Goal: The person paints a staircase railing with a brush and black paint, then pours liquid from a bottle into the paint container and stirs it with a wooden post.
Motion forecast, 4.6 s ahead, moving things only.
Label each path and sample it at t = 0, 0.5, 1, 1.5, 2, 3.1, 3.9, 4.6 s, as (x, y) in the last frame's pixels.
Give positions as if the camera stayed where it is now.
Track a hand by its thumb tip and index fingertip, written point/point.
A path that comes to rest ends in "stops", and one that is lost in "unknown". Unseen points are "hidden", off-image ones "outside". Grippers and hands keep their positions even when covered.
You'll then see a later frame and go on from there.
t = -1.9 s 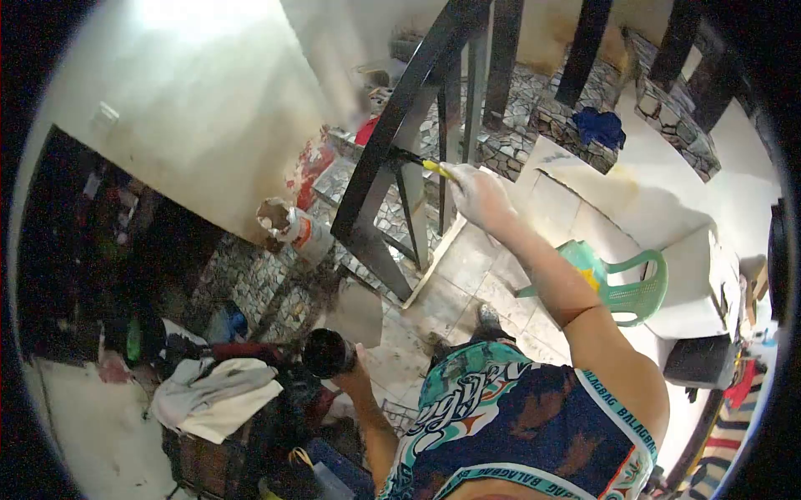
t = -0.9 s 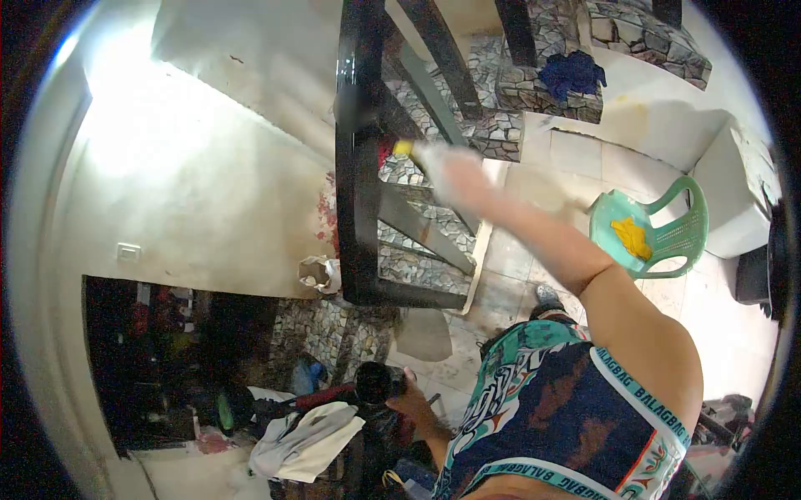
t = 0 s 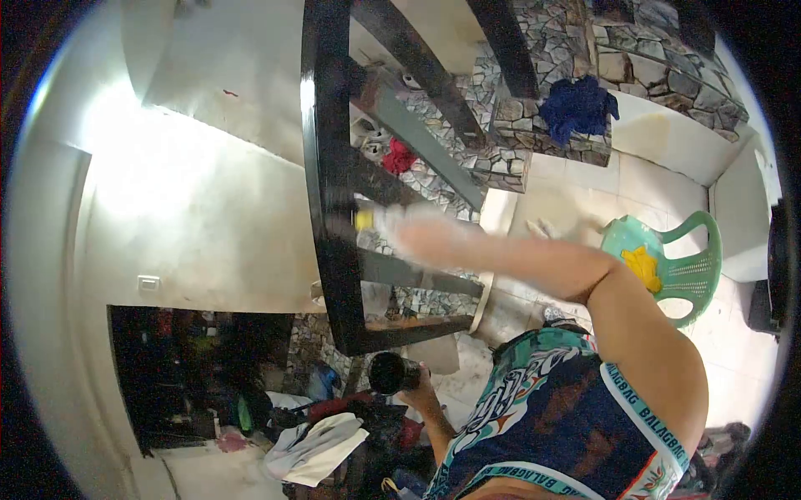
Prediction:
yellow-handled paintbrush: (363, 220) (360, 38) (378, 226) (533, 295) (580, 375) hidden hidden hidden
cup of black paint: (392, 372) (409, 350) (425, 337) (434, 362) (456, 381) hidden hidden hidden
left hand: (422, 364)/(410, 366) (425, 354)/(421, 343) (458, 338)/(433, 330) (465, 369)/(439, 357) (489, 398)/(473, 381) unknown
right hand: (400, 233)/(397, 223) (397, 47)/(393, 46) (411, 240)/(401, 227) (546, 306)/(543, 299) (579, 390)/(578, 382) unknown

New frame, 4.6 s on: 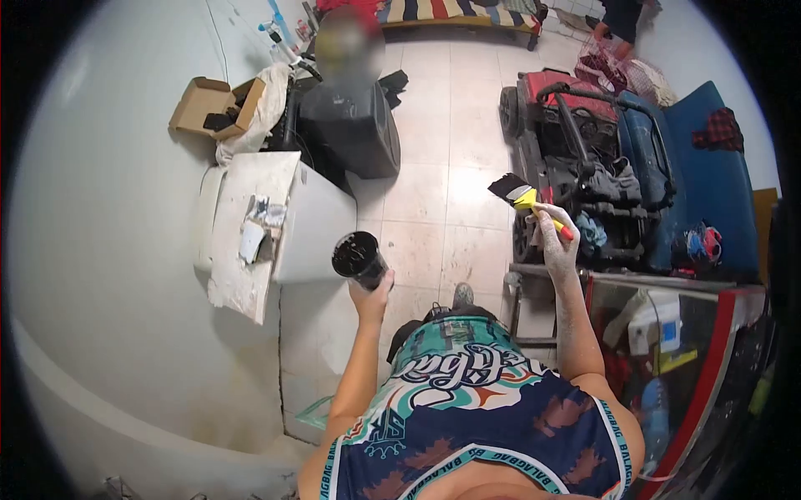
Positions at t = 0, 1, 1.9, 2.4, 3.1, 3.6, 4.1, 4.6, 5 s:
yellow-handled paintbrush: (528, 203) (529, 43) outside outside outside (351, 15) (340, 36) (336, 35) (339, 48)
cup of black paint: (359, 259) (399, 59) (397, 25) (374, 7) (359, 5) (342, 22) (344, 21) (360, 12) (394, 21)
left hand: (390, 271)/(375, 263) (408, 69)/(391, 57) (406, 29)/(390, 25) (375, 13)/(365, 9) (368, 5)/(352, 7) (351, 20)/(336, 24) (353, 20)/(342, 26) (363, 7)/(357, 16) (392, 17)/(389, 25)
right hand: (543, 215)/(537, 207) (551, 49)/(545, 46) outside outside outside (355, 11)/(354, 13) (339, 35)/(339, 38) (336, 31)/(337, 34) (341, 42)/(341, 47)

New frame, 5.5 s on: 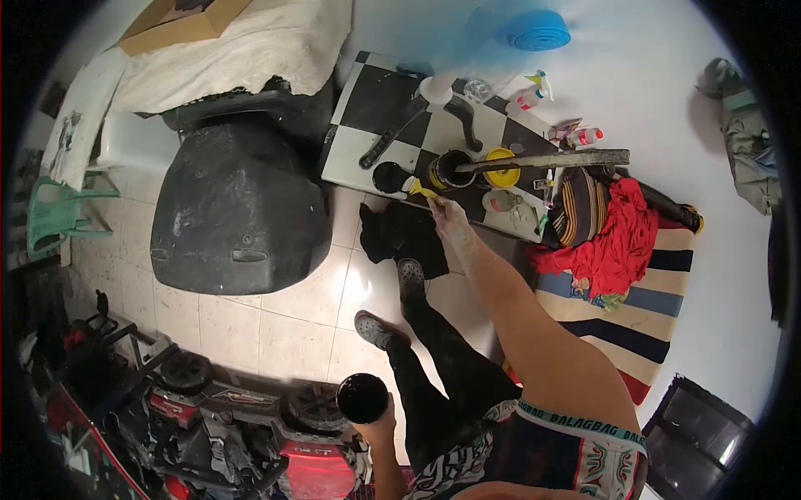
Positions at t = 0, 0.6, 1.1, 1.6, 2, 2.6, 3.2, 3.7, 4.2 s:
cup of black paint: (363, 399) (375, 381) (389, 385) (380, 378) (380, 368) (371, 412) outside outside (351, 476)
clear glass bottle: (497, 201) (497, 201) (497, 201) (497, 201) (502, 202) (512, 317) outside outside (487, 476)
long wooden post: (542, 160) (546, 160) (556, 160) (559, 184) stops
left hand: (391, 397)/(355, 389) (406, 380)/(381, 363) (414, 389)/(375, 371) (405, 382)/(372, 360) (404, 367)/(390, 349) (395, 417)/(342, 398) outside outside (393, 477)/(333, 470)
right hand: (438, 197)/(436, 194) (520, 160)/(517, 163) (525, 155)/(519, 164) (513, 210)/(522, 202) (495, 199)/(507, 194) (502, 352)/(510, 312) unknown

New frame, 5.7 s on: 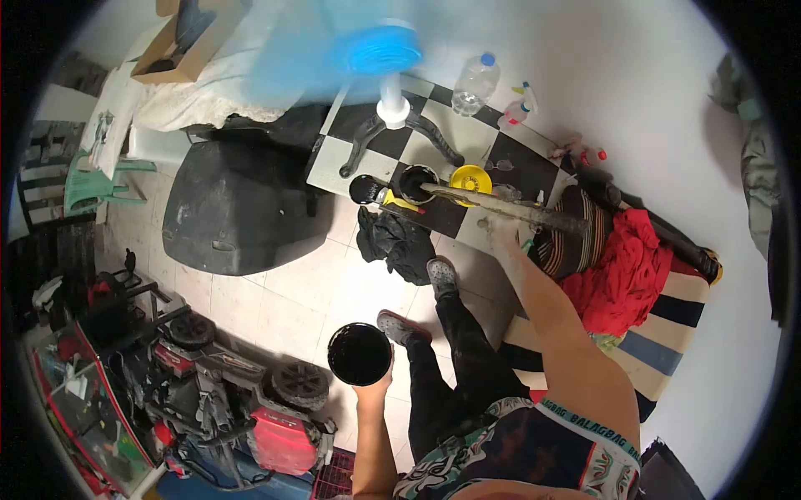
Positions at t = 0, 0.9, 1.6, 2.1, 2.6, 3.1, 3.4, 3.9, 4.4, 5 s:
cup of black paint: (359, 355) (375, 272) (393, 215) (404, 213) (353, 301) (274, 418) (261, 450) (260, 465) (266, 460) (269, 462)
clear glass bottle: (504, 203) (495, 228) stops
long wooden post: (503, 207) (527, 206) (531, 212) (551, 224) (495, 398) outside outside outside outside outside
left hand: (391, 348)/(378, 337) (392, 285)/(368, 275) (397, 232)/(377, 214) (406, 227)/(386, 207) (372, 309)/(340, 290) (292, 420)/(255, 410) (279, 452)/(245, 444) (279, 467)/(246, 458) (288, 462)/(246, 453) (291, 466)/(249, 455)
right hand: (487, 210)/(490, 208) (484, 194)/(481, 186) (496, 200)/(493, 191) (493, 224)/(490, 209) (348, 400)/(342, 388) outside outside outside outside outside

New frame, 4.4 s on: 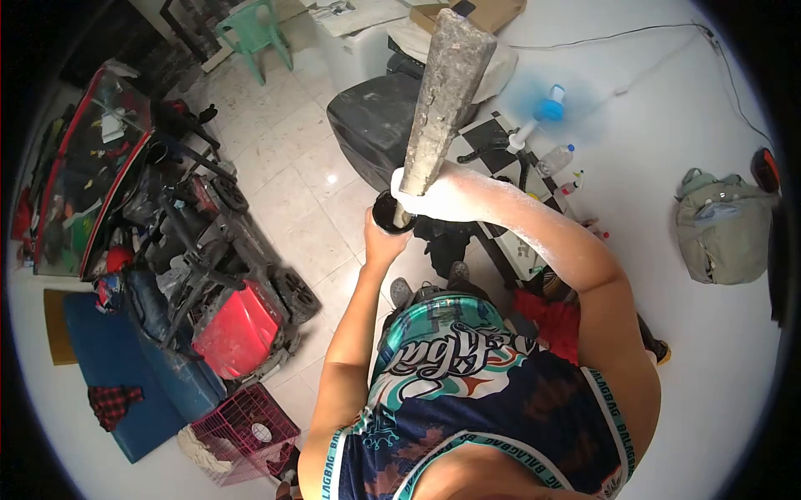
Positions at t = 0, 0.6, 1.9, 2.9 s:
long wooden post: (437, 112) (415, 106) (417, 111) (423, 120)
right hand: (403, 198)/(407, 194) (392, 198)/(397, 191) (389, 195)/(393, 191) (388, 195)/(391, 191)

